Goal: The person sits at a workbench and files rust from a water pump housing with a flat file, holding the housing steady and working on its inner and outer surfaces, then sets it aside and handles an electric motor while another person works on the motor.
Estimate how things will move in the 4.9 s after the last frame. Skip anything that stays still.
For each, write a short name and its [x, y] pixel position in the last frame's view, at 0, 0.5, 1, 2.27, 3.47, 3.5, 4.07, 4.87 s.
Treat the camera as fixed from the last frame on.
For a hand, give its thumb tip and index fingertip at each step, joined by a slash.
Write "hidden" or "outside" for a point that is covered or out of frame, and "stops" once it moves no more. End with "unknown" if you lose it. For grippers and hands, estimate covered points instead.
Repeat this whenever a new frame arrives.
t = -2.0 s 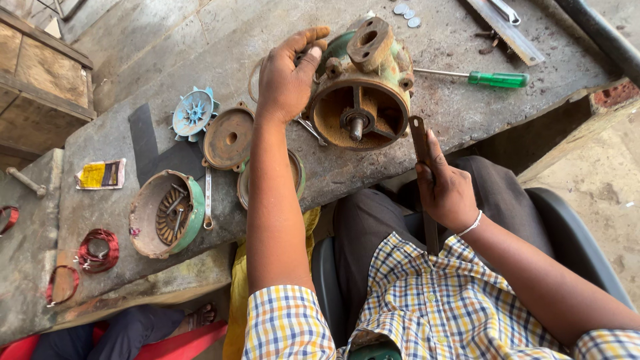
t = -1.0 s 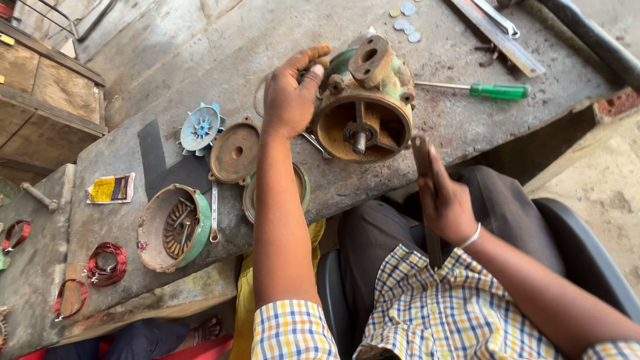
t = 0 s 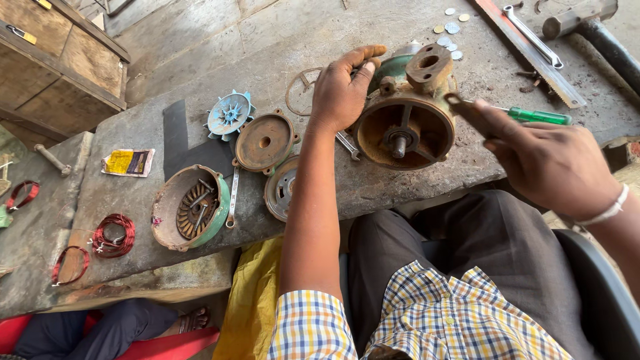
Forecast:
flat rusty metal file blade: [520, 163] [492, 239] [492, 220] [522, 171] [451, 224] [450, 225] [441, 243] [498, 234]
rusty green water pump housing: [408, 108] [409, 112] [406, 115] [410, 117] [394, 114] [394, 114] [393, 114] [413, 110]
left hand: [372, 63]/[381, 48] [367, 65]/[378, 53] [366, 66]/[356, 71] [369, 65]/[364, 64] [348, 74]/[360, 59] [348, 74]/[360, 59] [347, 74]/[359, 60] [362, 75]/[371, 67]
right hand: [491, 150]/[482, 107] [461, 212]/[464, 191] [426, 199]/[441, 201] [456, 178]/[477, 175] [437, 200]/[444, 201] [437, 200]/[443, 201] [412, 212]/[421, 210] [476, 199]/[480, 191]

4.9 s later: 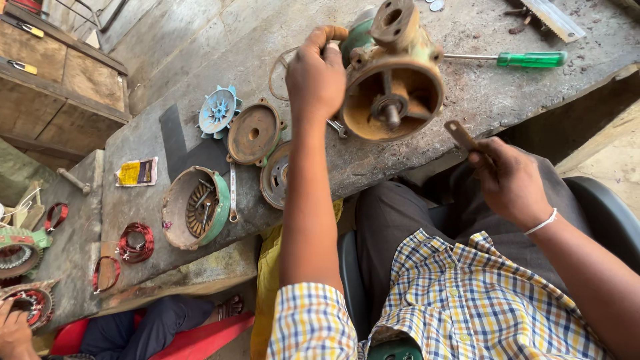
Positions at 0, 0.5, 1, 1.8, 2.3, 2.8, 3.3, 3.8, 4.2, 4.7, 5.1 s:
flat rusty metal file blade: [500, 188] [564, 152] [534, 142] [522, 144] [523, 145] [522, 151] [548, 143] [500, 109] [537, 145] [530, 113] [517, 96]
rusty green water pump housing: [392, 72] [400, 70] [399, 71] [399, 71] [399, 70] [398, 70] [401, 67] stops
left hand: [332, 45]/[340, 34] [390, 14]/outside [389, 24]/outside [389, 24]/outside [390, 23]/outside [390, 24]/outside [394, 21]/outside stops
right hand: [474, 155]/[478, 145] [486, 119]/[503, 126] [454, 116]/[478, 125] [450, 113]/[474, 123] [441, 114]/[463, 122] [442, 117]/[464, 125] [464, 106]/[488, 118] [430, 76]/[450, 86] [477, 95]/[497, 108] [454, 75]/[472, 86] [435, 68]/[454, 73]

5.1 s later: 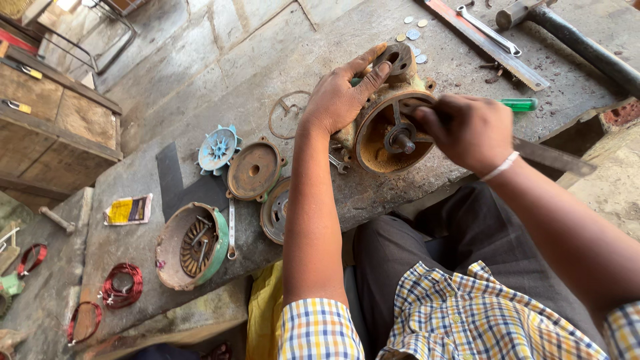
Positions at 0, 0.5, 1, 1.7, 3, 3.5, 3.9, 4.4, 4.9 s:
flat rusty metal file blade: [498, 138] [493, 136] [491, 139] [521, 127] [516, 58] [472, 112] [536, 97] [474, 69] [466, 66]
left hand: [390, 73]/[381, 47] [390, 73]/[381, 49] [389, 73]/[380, 49] [374, 57]/[376, 50] [380, 49]/[381, 45] [370, 43]/[378, 48] stops
right hand: [424, 114]/[440, 119] [415, 115]/[429, 117] [415, 118]/[426, 116] [425, 102]/[444, 107] [451, 80]/[438, 76] [415, 131]/[389, 124] [461, 90]/[470, 86] [443, 89]/[419, 78] [451, 95]/[406, 85]

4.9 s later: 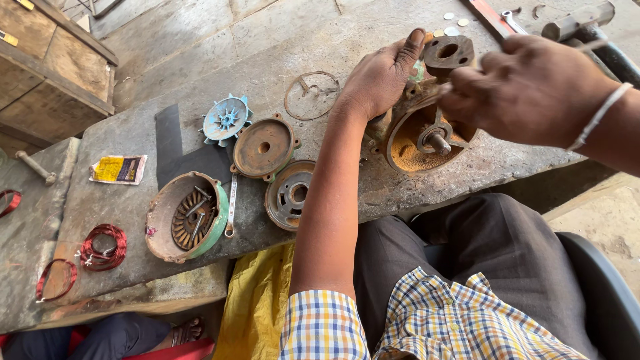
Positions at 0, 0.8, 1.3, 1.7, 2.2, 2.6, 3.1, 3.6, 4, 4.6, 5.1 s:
flat rusty metal file blade: [515, 75] [485, 210] [395, 236] [351, 215] [389, 218] [367, 213] [397, 235] [476, 215] [548, 197] outside [601, 214]
left hand: [420, 37]/[416, 40] [408, 40]/[404, 42] [402, 37]/[392, 50] [400, 36]/[392, 50] [407, 35]/[401, 41] [406, 41]/[402, 49] [402, 51]/[396, 55] [404, 41]/[395, 49] [406, 34]/[396, 47] [409, 40]/[406, 53] [415, 41]/[405, 47]
right hand: [491, 103]/[446, 85] [475, 159]/[476, 165] [428, 184]/[423, 186] [367, 187]/[362, 190] [383, 178]/[380, 187] [377, 161]/[372, 171] [391, 191]/[392, 200] [486, 175]/[484, 177] [562, 168]/[568, 153] outside [624, 178]/[617, 186]

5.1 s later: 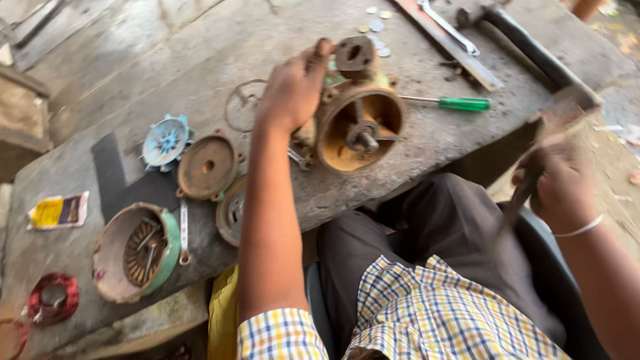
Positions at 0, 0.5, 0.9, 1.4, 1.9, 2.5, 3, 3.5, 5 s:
flat rusty metal file blade: [530, 180] [502, 150] [497, 146] [494, 139] [429, 173] [423, 171] [428, 178] [444, 167] [451, 198]
right hand: [543, 144]/[539, 152] [465, 127]/[473, 123] [425, 123]/[438, 124] [413, 116]/[424, 115] [391, 144]/[374, 107] [380, 138]/[373, 107] [384, 138]/[373, 108] [404, 134]/[393, 105] [402, 168]/[396, 132]

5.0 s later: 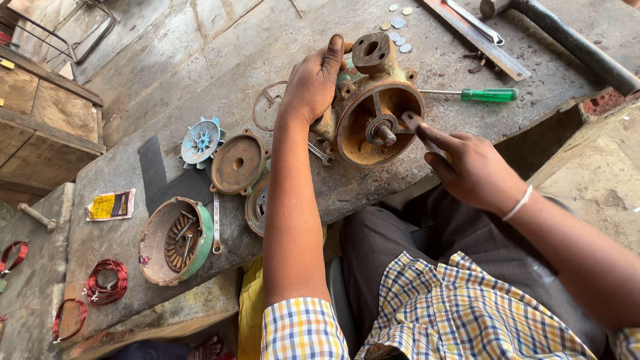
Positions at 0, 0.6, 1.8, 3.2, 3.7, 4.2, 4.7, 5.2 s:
flat rusty metal file blade: [478, 192] [461, 206] [519, 203] [508, 208] [468, 204] [495, 181] [483, 169] [499, 202]
right hand: [426, 161]/[419, 125] [422, 184]/[412, 152] [425, 173]/[405, 149] [420, 185]/[401, 158] [405, 176]/[383, 160] [413, 164]/[394, 158] [422, 158]/[394, 152] [429, 170]/[412, 153]

